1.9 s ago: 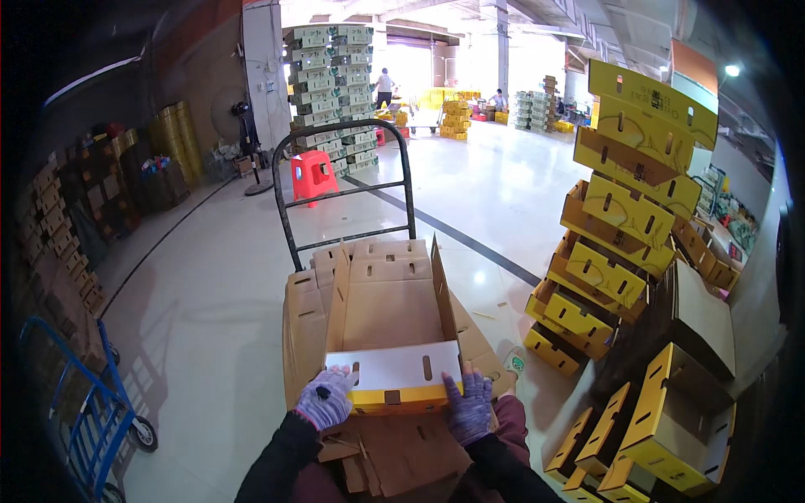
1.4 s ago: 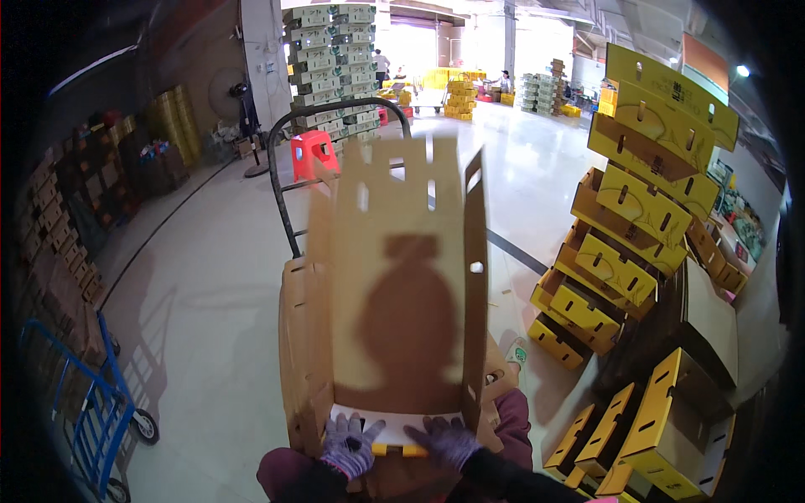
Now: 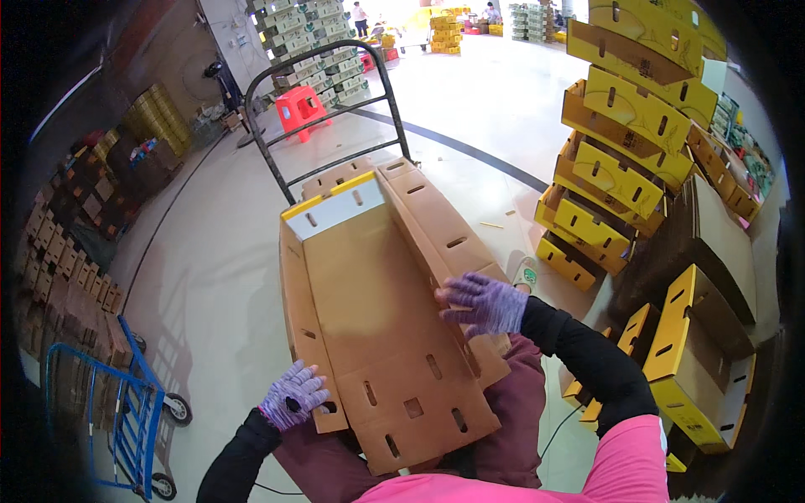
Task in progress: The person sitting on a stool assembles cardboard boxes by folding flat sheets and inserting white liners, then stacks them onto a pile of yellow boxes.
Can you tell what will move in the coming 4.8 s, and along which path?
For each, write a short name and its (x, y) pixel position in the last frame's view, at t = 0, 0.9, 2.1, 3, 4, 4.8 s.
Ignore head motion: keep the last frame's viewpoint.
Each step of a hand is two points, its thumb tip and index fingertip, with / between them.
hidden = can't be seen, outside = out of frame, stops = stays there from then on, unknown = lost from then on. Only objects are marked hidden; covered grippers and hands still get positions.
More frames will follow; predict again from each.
yellow cardboard box: (375, 314) (403, 302) (333, 283) (393, 288) (763, 354) (735, 358)
yellow cardboard box: (434, 233) (434, 233) (434, 233) (434, 233) (434, 233) (394, 280)
left hand: (318, 403)/(322, 396) (395, 330)/(400, 317) (368, 370)/(352, 330) (350, 372)/(346, 359) (588, 439)/(609, 429) (421, 411)/(425, 399)
right hand: (467, 330)/(442, 313) (470, 408)/(486, 374) (430, 315)/(424, 283) (413, 371)/(408, 358) (651, 444)/(678, 436) (723, 450)/(738, 433)

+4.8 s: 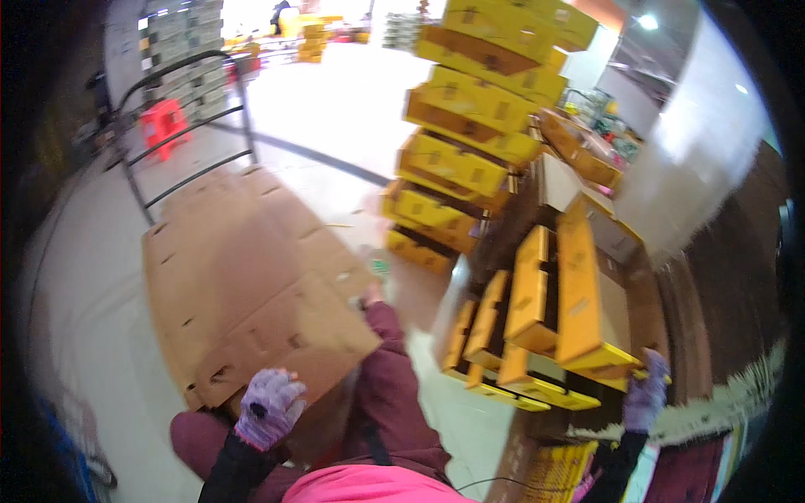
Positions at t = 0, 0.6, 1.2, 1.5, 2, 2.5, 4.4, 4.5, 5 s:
yellow cardboard box: (604, 292) (553, 265) stops
yellow cardboard box: (252, 289) (257, 285) (239, 304) (246, 287) (271, 313) (259, 327) (259, 317) (259, 314) (273, 278)
left hand: (297, 404)/(296, 391) (192, 371)/(189, 377) (143, 394)/(131, 388) (137, 411)/(138, 410) (196, 398)/(163, 379) (213, 412)/(210, 395) (202, 436)/(201, 412) (222, 419)/(200, 402) (251, 359)/(228, 320)
right hand: (631, 373)/(642, 355) (349, 252)/(363, 246) (242, 264)/(230, 243) (266, 217)/(263, 229) (342, 306)/(347, 299) (326, 326)/(308, 323) (332, 350)/(336, 341) (317, 347)/(326, 334) (307, 318)/(324, 272)

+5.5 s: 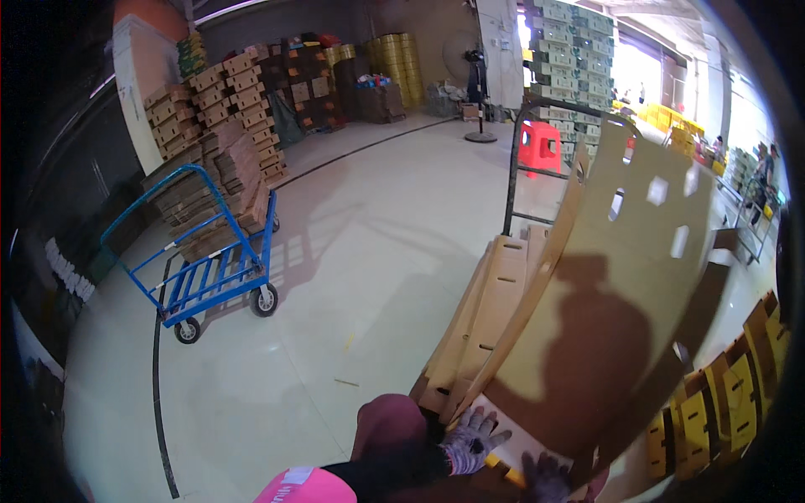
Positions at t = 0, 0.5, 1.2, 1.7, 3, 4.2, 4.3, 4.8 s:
yellow cardboard box: (604, 314) (560, 359) (554, 386) (542, 397) (532, 368) (549, 346) (542, 332) (562, 357)
left hand: (491, 444)/(506, 430) (538, 436)/(540, 400) (485, 403)/(486, 400) (475, 430)/(470, 415) (445, 380)/(450, 346) (468, 433)/(485, 424) (464, 447)/(486, 428) (462, 407)/(463, 398)
right hand: (530, 488)/(531, 455) (550, 460)/(580, 435) (652, 476)/(663, 459) (575, 473)/(582, 461) (574, 418)/(596, 405) (517, 462)/(527, 440) (502, 462)/(510, 440) (515, 454)/(530, 446)

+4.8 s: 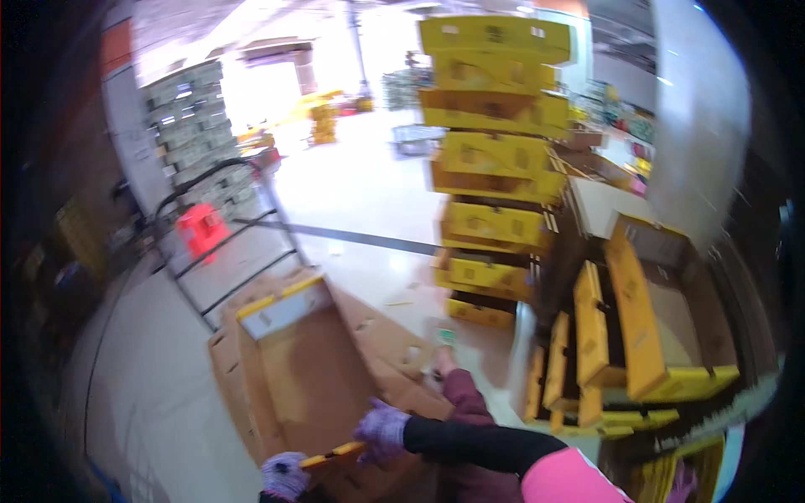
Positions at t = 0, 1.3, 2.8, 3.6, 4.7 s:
yellow cardboard box: (308, 377) (679, 268) (664, 257) stops
yellow cardboard box: (384, 352) (384, 352) (384, 352) (314, 377) (303, 388)
left hand: (308, 472)/(302, 467) (333, 467)/(330, 452) outside (293, 453)/(269, 449) (301, 476)/(294, 469)
right hand: (364, 459)/(369, 443) (636, 274)/(653, 281) (465, 476)/(469, 468) (408, 338)/(421, 336) (412, 402)/(403, 399)

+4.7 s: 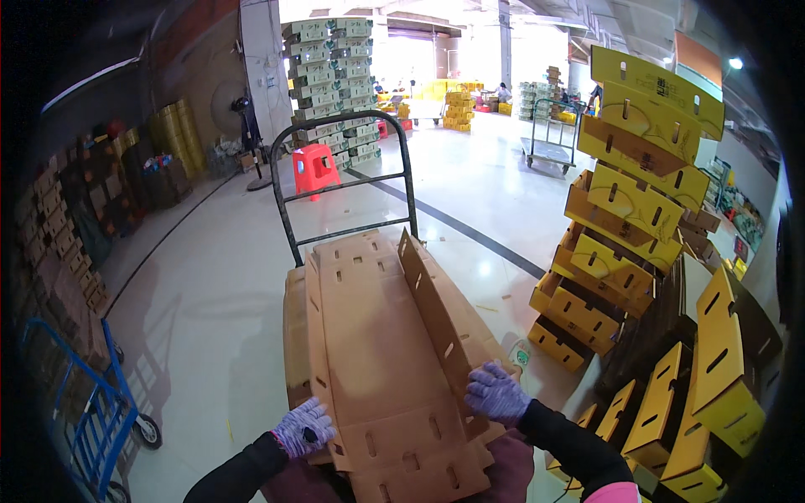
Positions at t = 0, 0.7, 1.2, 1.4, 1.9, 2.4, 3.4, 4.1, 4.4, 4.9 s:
yellow cardboard box: (384, 352) (387, 350) (370, 369) (357, 367) (363, 366) (376, 331) (370, 361) (383, 360) (387, 346) (382, 374)
left hand: (333, 433)/(329, 424) (410, 409)/(416, 398) (404, 454)/(409, 450) (365, 469)/(374, 464) (298, 474)/(286, 456) (323, 398)/(305, 409) (364, 456)/(367, 432) (358, 428)/(331, 393) (385, 384)/(363, 349) (383, 464)/(386, 463)
right hand: (476, 405)/(469, 399) (482, 474)/(492, 455) (452, 454)/(442, 425) (435, 446)/(440, 428) (429, 436)/(438, 425) (427, 403)/(447, 397) (430, 443)/(413, 416) (440, 439)/(440, 409) (375, 481)/(370, 451) (539, 364)/(538, 338)

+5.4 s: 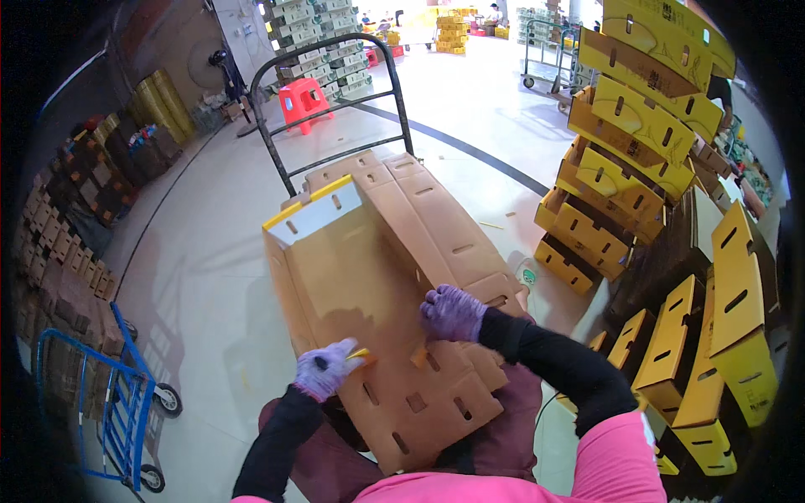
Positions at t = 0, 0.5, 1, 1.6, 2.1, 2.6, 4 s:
yellow cardboard box: (371, 314) (384, 295) (366, 305) (357, 278) (387, 268) (411, 282) hidden
left hand: (361, 361)/(353, 350) (410, 329)/(410, 317) (405, 378)/(415, 373) (387, 373)/(376, 334) (376, 391)/(381, 376) (357, 374)/(351, 367) (184, 367)/(181, 356)
right hand: (437, 337)/(435, 321) (483, 422)/(499, 394) (448, 349)/(444, 338) (442, 304)/(440, 275) (447, 394)/(429, 363) (430, 371)/(431, 366) unknown

